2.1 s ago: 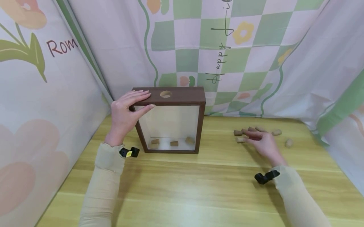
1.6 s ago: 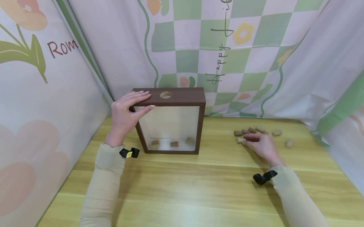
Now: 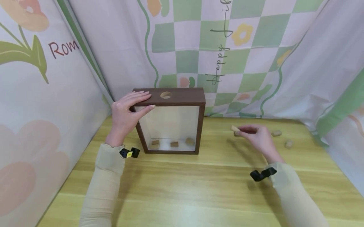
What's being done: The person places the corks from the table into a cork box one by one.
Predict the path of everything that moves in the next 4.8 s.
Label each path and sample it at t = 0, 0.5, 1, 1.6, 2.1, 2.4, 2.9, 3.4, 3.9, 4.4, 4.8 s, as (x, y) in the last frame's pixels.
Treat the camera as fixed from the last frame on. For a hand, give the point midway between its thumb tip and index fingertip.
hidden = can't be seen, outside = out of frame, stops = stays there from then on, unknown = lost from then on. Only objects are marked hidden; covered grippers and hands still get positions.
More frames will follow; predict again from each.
pale tan cork: (235, 129) (226, 114) (225, 92) (201, 80) (174, 86) (169, 91) (154, 136) stops
right hand: (244, 130) (237, 115) (236, 94) (213, 82) (184, 84) (179, 88) (180, 86) (197, 86) (226, 88) (243, 97) (248, 111)

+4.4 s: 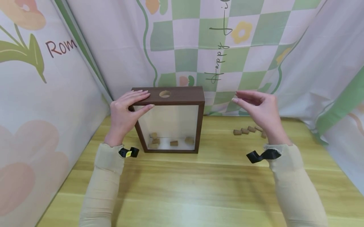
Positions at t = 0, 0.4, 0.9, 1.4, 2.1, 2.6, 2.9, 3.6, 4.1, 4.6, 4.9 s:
brown cork: (237, 132) (237, 132) (237, 132) (237, 132) (236, 132) (236, 132) (236, 127) (228, 107) (223, 98) (213, 90) (201, 86)
right hand: (243, 96) (247, 110) (250, 126) (248, 130) (247, 131) (246, 132) (246, 126) (239, 108) (235, 99) (224, 91) (212, 88)

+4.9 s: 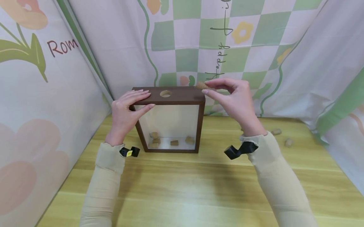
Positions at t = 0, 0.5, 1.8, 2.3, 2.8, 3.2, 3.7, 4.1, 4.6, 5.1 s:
brown cork: (202, 86) (182, 82) (152, 140) stops
right hand: (212, 87) (193, 83) (181, 81) (200, 81) (227, 84) (242, 100) (254, 122) (256, 129) stops

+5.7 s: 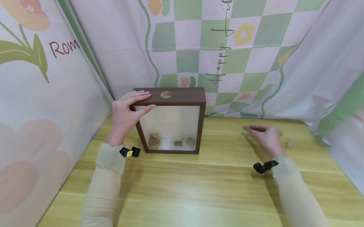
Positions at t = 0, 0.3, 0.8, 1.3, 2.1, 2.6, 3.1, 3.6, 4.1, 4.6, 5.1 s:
brown cork: (246, 127) (245, 121) (239, 112) (231, 98) (201, 85) (182, 79) (173, 86) (166, 91) (174, 116) (182, 140) (182, 140)
right hand: (256, 127) (255, 121) (249, 112) (242, 99) (213, 87) (193, 78) (180, 79) (172, 84) (173, 80) (193, 77) (227, 82)

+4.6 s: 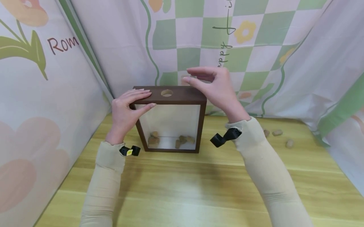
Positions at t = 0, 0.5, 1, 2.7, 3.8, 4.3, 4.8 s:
light tan cork: (289, 144) hidden hidden (290, 143) (284, 140) (285, 137) (285, 131)
right hand: (194, 75) (229, 81) (257, 97) (301, 140) (292, 139) (293, 136) (294, 129)

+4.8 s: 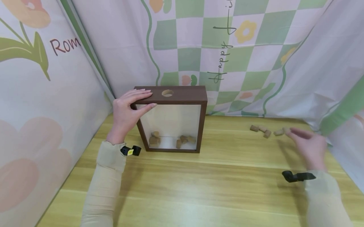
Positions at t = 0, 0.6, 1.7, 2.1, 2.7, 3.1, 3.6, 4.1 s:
light tan cork: (286, 131) (279, 122) (244, 113) (234, 100) (218, 85) (203, 79) (182, 77) (170, 79)
right hand: (296, 129) (289, 120) (253, 112) (244, 100) (229, 85) (214, 80) (191, 77) (180, 78)

